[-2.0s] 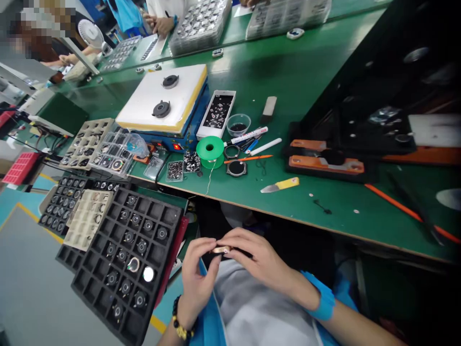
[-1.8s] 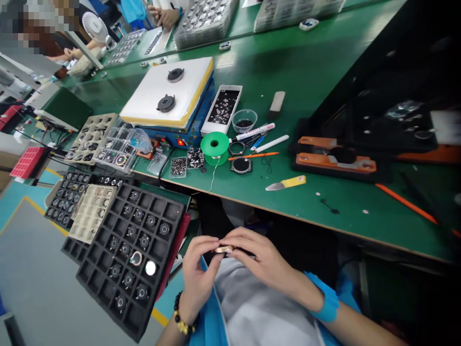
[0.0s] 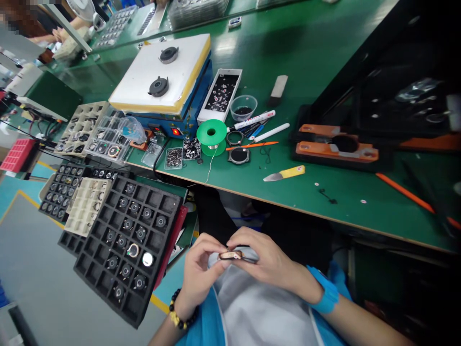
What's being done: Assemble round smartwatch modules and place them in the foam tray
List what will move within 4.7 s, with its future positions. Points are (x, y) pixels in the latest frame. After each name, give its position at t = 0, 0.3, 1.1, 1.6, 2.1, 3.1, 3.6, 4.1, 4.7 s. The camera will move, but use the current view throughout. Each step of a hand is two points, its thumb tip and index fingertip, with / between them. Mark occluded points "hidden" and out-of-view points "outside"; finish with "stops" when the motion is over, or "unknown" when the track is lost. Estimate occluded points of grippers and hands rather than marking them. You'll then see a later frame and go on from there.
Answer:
rose-gold round smartwatch module: (231, 255) (242, 245) (293, 245) (291, 250) (294, 251) (281, 252) (280, 253) (257, 230) (248, 233)
left hand: (228, 261)/(225, 253) (239, 257)/(232, 248) (301, 258)/(280, 253) (294, 261)/(274, 254) (290, 261)/(279, 257) (281, 264)/(263, 251) (277, 263)/(261, 250) (260, 238)/(250, 217) (256, 241)/(252, 215)
right hand: (229, 260)/(229, 251) (245, 237)/(234, 237) (303, 230)/(272, 232) (300, 234)/(270, 236) (301, 235)/(271, 236) (287, 243)/(266, 241) (286, 244)/(266, 242) (277, 233)/(248, 210) (262, 227)/(245, 222)

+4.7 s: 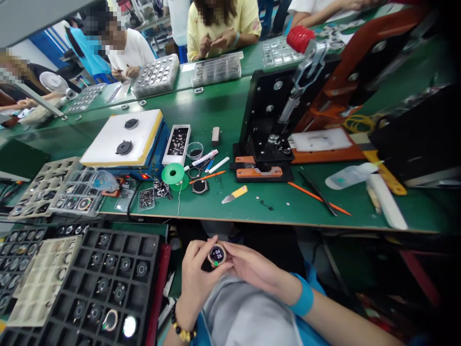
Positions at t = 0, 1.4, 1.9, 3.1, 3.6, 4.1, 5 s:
left hand: (227, 261)/(217, 237) (223, 264)/(217, 236) (220, 255)/(209, 231) (222, 256)/(211, 233) (222, 256)/(211, 233) (222, 257)/(211, 232) (225, 263)/(219, 239)

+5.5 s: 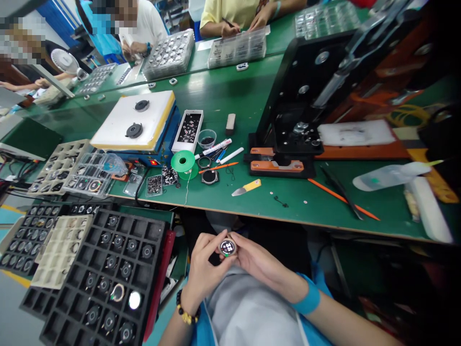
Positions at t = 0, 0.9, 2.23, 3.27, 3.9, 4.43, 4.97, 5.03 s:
rose-gold round smartwatch module: (228, 247) (231, 257) (123, 253) (72, 308) stops
rose-gold round smartwatch module: (90, 282) (90, 282) (90, 282) (90, 282) (104, 280) (116, 278) (203, 243) (205, 243)
left hand: (230, 254)/(227, 230) (229, 256)/(227, 251) (123, 255)/(121, 249) (72, 303)/(72, 301) (95, 280)/(89, 285) (136, 274)/(136, 277) (206, 262)/(195, 251) (207, 259)/(195, 246)
right hand: (232, 234)/(221, 240) (240, 263)/(226, 254) unknown

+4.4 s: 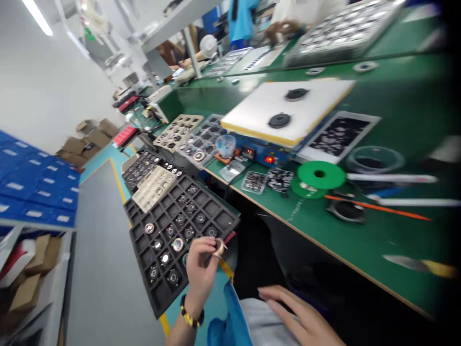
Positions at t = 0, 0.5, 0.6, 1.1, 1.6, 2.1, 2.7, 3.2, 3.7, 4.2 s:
rose-gold round smartwatch module: (219, 247) (297, 285) (298, 285) (306, 289) (311, 295) (317, 297) (329, 309) (332, 314) (332, 313) (330, 306)
left hand: (213, 248)/(212, 250) (294, 301)/(289, 280) (297, 299)/(290, 275) (305, 296)/(307, 272) (310, 302)/(318, 280) (314, 303)/(323, 280) (322, 312)/(346, 298) (323, 316)/(356, 305) (324, 318)/(355, 304) (327, 313)/(341, 294)

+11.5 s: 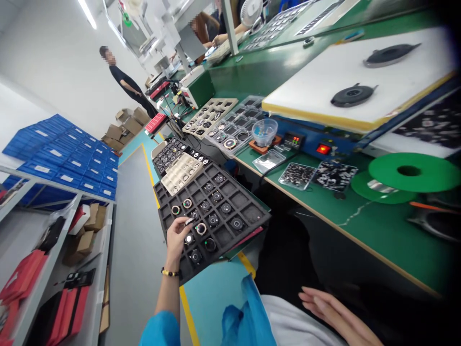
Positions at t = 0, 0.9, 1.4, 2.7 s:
dark round smartwatch module: (188, 222) (368, 313) (371, 315) (373, 310)
left hand: (192, 224)/(189, 222) (359, 319)/(379, 317) (359, 319)/(374, 303) (369, 320)/(381, 300)
right hand: (315, 293)/(301, 289) (410, 324)/(346, 278) (399, 320)/(343, 286) (401, 312)/(344, 289)

